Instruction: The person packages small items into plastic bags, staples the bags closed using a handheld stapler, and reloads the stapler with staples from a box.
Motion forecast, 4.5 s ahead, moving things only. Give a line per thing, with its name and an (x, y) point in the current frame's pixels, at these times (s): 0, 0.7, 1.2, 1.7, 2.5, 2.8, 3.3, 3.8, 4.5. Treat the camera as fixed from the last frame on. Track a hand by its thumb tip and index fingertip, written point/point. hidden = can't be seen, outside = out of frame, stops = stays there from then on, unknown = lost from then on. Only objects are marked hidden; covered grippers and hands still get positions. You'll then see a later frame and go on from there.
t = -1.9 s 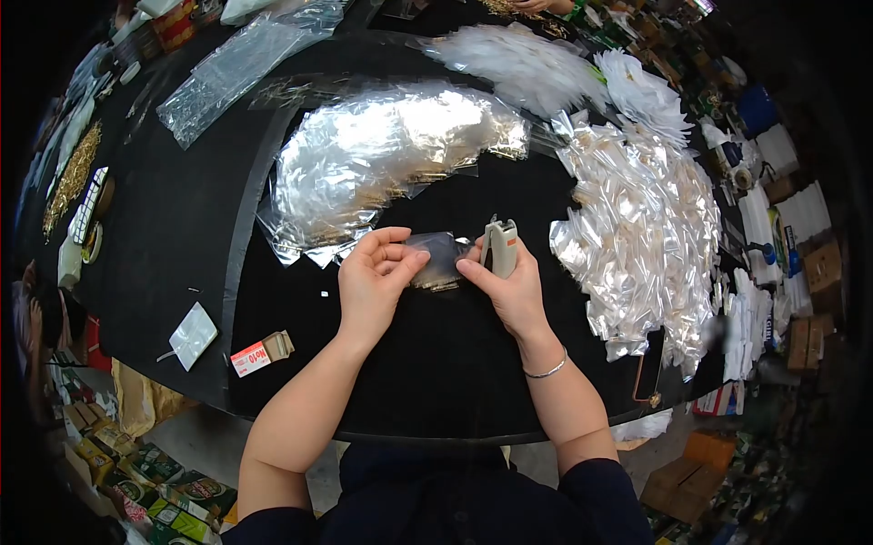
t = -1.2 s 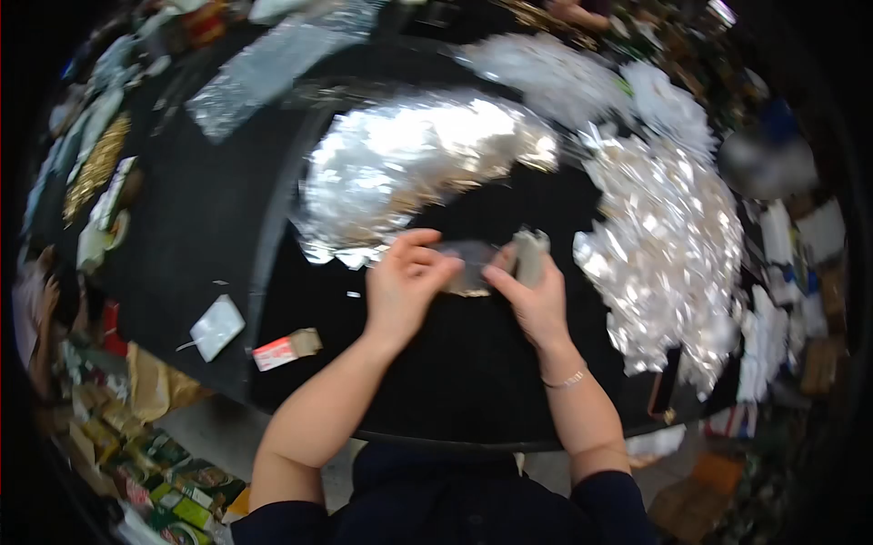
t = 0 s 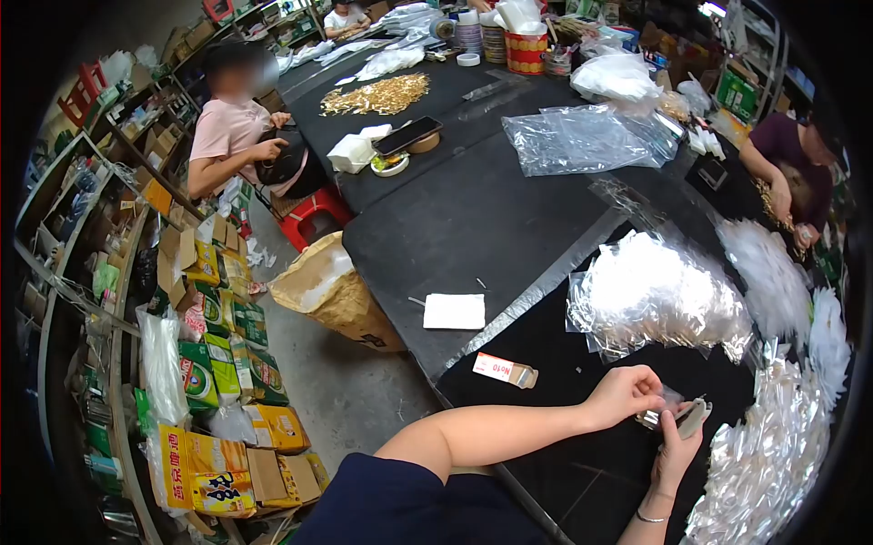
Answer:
left hand: (658, 403)/(654, 394) (652, 414)/(653, 400) (660, 389)/(661, 351) (654, 406)/(654, 399) (648, 382)/(644, 376) (658, 353)/(653, 345) (649, 407)/(650, 401) stops

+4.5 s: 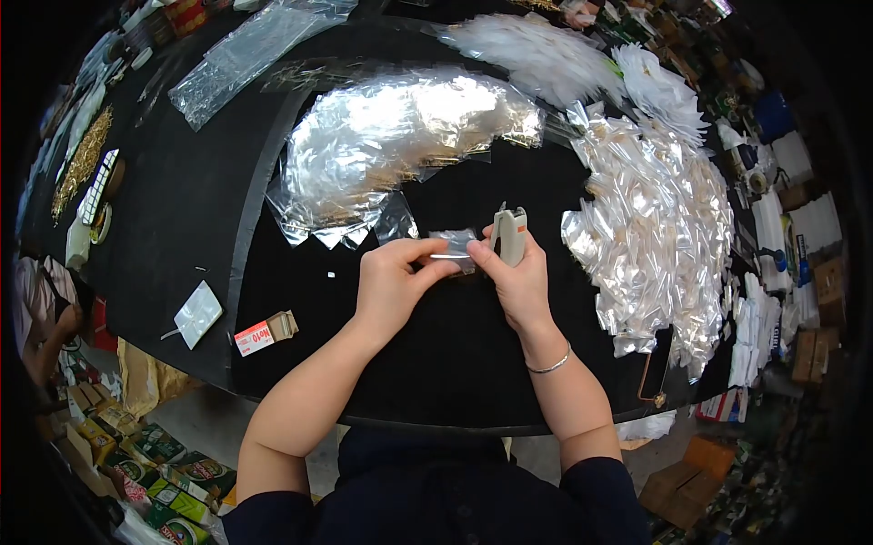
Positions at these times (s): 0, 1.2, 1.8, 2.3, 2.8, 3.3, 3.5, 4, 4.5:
grey handheld stapler: (510, 236) (432, 138) (532, 226) (532, 236) (510, 245) (521, 245) (521, 245) (508, 249) (503, 242)
small clear bag of gold parts: (453, 251) (545, 242) stops
small clear bag of gold parts: (396, 219) (414, 254) (421, 253) (430, 265) (448, 244) (424, 235) (419, 235) (456, 254) (448, 242)
small clear bag of gold parts: hidden hidden (477, 230) (481, 235) (459, 239) (474, 235) (475, 236) (460, 252) (447, 242)
left hand: (447, 260)/(444, 250) (412, 254)/(399, 240) (416, 260)/(412, 248) (431, 266)/(434, 247) (429, 255)/(433, 242) (419, 240)/(417, 226) (417, 237)/(415, 227) (448, 273)/(449, 265) (428, 246)/(423, 235)
right hand: (470, 247)/(484, 235) (397, 150)/(420, 142) (508, 230)/(517, 220) (498, 236)/(507, 224) (471, 248)/(484, 237) (487, 239)/(497, 234) (487, 239)/(497, 234) (471, 251)/(480, 242) (466, 250)/(478, 246)

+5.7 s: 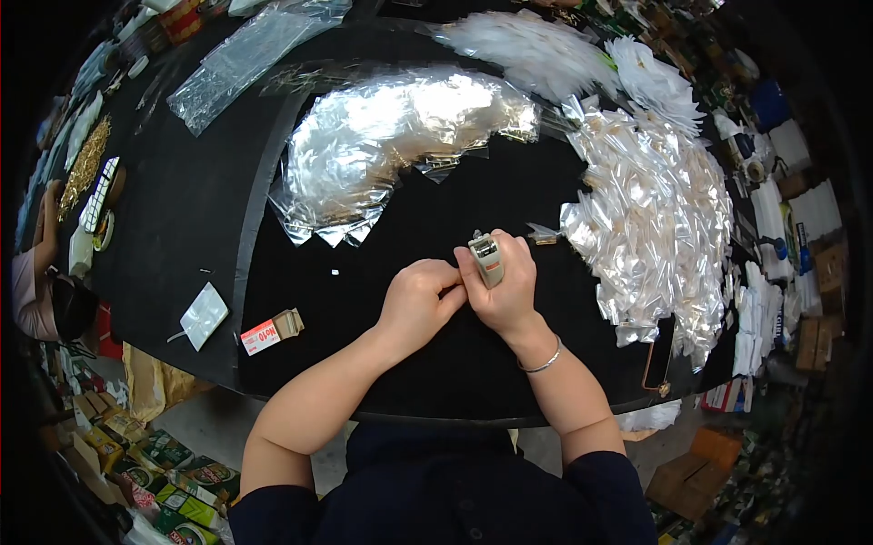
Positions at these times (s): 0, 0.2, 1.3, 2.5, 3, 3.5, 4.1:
grey handheld stapler: (487, 259) (504, 249) (370, 441) (281, 438) (290, 434) (309, 438) (316, 437)
strip of staples: hidden hidden hidden hidden (270, 356) (267, 396) (273, 394)
small clear bag of gold parts: (462, 271) (459, 272) (438, 247) stops
small clear bag of gold parts: (462, 271) (459, 272) (438, 247) stops
left hand: (465, 288)/(459, 285) (454, 271)/(446, 269) (380, 437)/(379, 427) (242, 399)/(273, 413) (250, 392)/(281, 409) (272, 391)/(307, 409) (280, 393)/(314, 408)
right hand: (456, 256)/(474, 245) (462, 249)/(480, 235) (368, 459)/(372, 432) (293, 317)/(290, 315) (281, 358)/(279, 354) (274, 389)/(264, 382) (284, 390)/(272, 382)

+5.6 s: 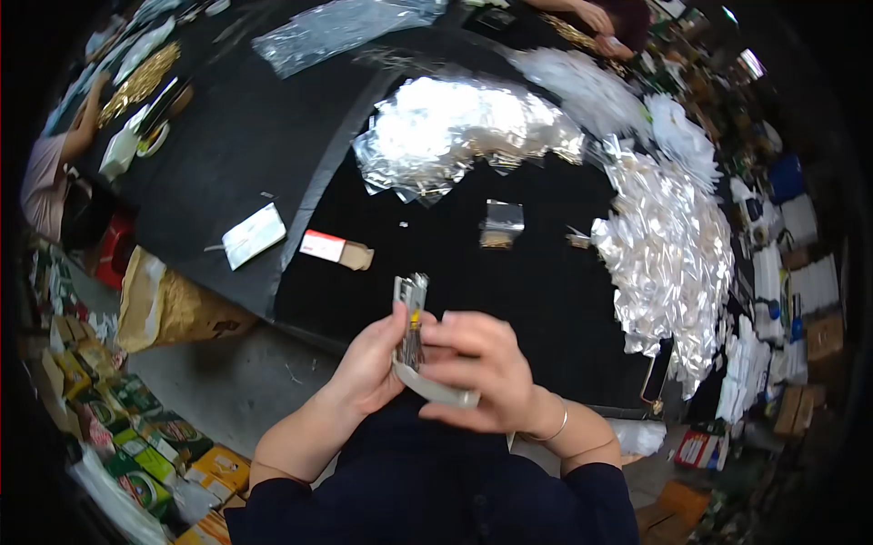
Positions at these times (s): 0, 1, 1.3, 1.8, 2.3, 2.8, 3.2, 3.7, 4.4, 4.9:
grey handheld stapler: (413, 343) (578, 238) (538, 208) (583, 209) (482, 134) (560, 193) (546, 207) (539, 205) (474, 148) (532, 171)
small clear bag of gold parts: (502, 223) (500, 232) (492, 237) (539, 231) (581, 226) stops
small clear bag of gold parts: (502, 223) (500, 232) (492, 237) (539, 231) (581, 226) stops
small clear bag of gold parts: hidden hidden hidden hidden hidden (509, 194) (499, 209) (498, 206) (502, 256) (500, 234)
left hand: (392, 294)/(432, 318) (495, 236)/(499, 222) (492, 234)/(490, 229) (507, 242)/(500, 239) (497, 250)/(491, 244) (482, 201)/(473, 181) (490, 215)/(489, 214) (486, 198)/(486, 189) (494, 252)/(493, 247) (492, 234)/(491, 230)
right hand: (424, 411)/(415, 377) (558, 233)/(554, 216) (517, 205)/(521, 191) (555, 199)/(572, 194) (457, 148)/(471, 140) (528, 195)/(535, 187) (519, 209)/(526, 202) (510, 208)/(518, 200) (456, 161)/(468, 148) (509, 180)/(520, 175)

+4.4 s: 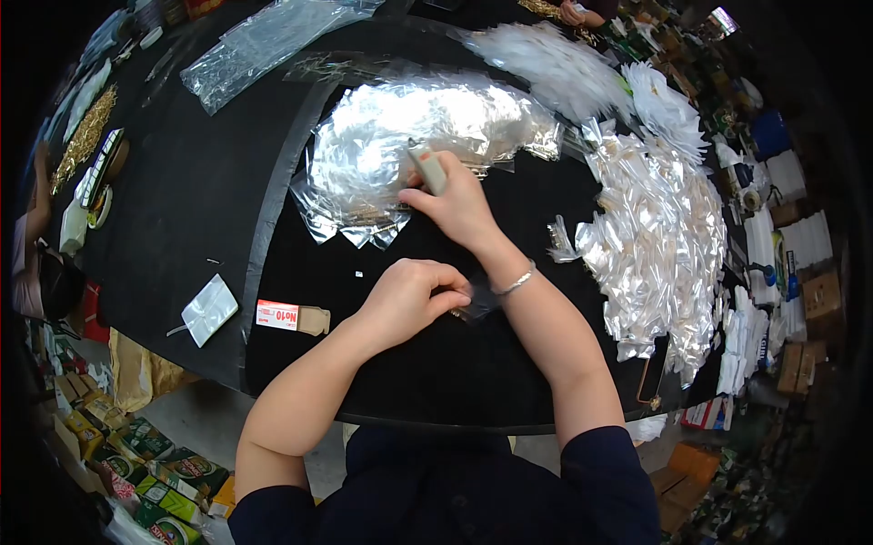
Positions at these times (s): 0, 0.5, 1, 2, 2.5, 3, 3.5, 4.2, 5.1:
grey handheld stapler: (428, 169) (500, 185) (535, 209) (518, 249) (527, 251) (549, 255) (621, 190) (589, 129) (515, 223)
small clear bag of gold parts: (472, 300) (468, 274) (458, 259) (466, 248) (476, 273) hidden hidden hidden hidden
small clear bag of gold parts: hidden (461, 196) (490, 202) (466, 245) (476, 273) hidden hidden hidden hidden
left hand: (463, 297)/(462, 289) (458, 276)/(458, 269) (452, 262)/(451, 257) (456, 260)/(448, 255) (461, 272)/(459, 265) (475, 281)/(473, 269) (475, 278)/(476, 268) (480, 289)/(480, 274) (460, 247)/(454, 241)
right hand: (409, 188)/(422, 169) (475, 200)/(487, 191) (500, 216)/(513, 208) (482, 256)/(495, 246) (496, 248)/(512, 236) (537, 237)/(557, 234) (597, 181)/(604, 181) (562, 135)/(577, 132) (482, 239)/(491, 225)

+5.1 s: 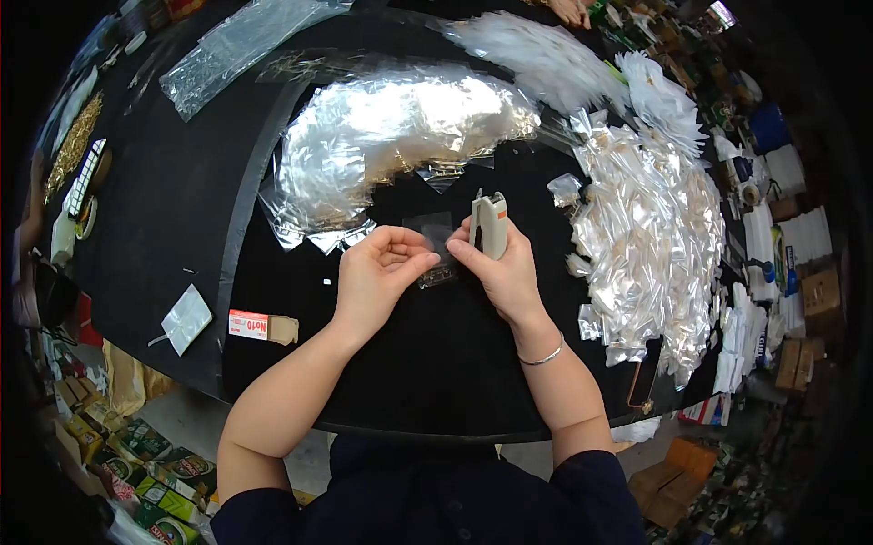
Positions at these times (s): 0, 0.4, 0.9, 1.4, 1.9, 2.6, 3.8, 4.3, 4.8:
grey handheld stapler: (490, 225) (473, 156) (498, 148) (479, 145) (515, 204) (505, 251) (485, 288) (417, 203) (440, 183)
small clear bag of gold parts: (431, 251) (436, 257) (440, 265) (444, 273) (449, 281) (442, 257) hidden (507, 251) (507, 251)
small clear bag of gold parts: hidden hidden hidden (449, 174) (457, 213) (442, 251) hidden (507, 251) (507, 251)
right hand: (453, 244)/(464, 227) (448, 168)/(467, 159) (465, 162)/(482, 154) (458, 157)/(475, 146) (473, 220)/(491, 200) (462, 263)/(480, 250) (455, 270)/(474, 259) (386, 227)/(412, 200) (406, 190)/(424, 179)

